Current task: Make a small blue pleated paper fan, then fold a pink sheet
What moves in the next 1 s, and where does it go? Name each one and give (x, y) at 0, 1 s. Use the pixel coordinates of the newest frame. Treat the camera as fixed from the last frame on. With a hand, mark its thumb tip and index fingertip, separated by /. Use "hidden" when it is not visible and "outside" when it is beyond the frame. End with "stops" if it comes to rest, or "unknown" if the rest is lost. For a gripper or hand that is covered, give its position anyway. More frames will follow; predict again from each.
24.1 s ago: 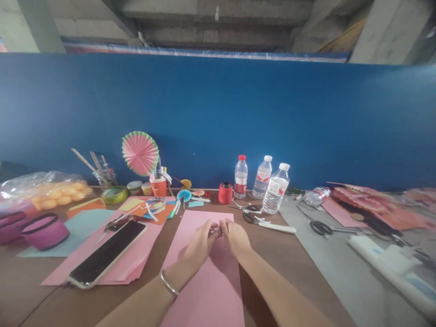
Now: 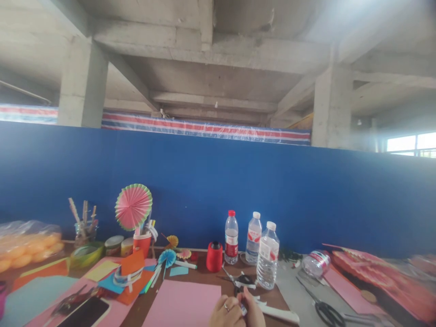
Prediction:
left hand: (244, 314)/(240, 323) (233, 312)/(242, 320)
right hand: (242, 283)/(241, 304) (237, 302)/(238, 291)

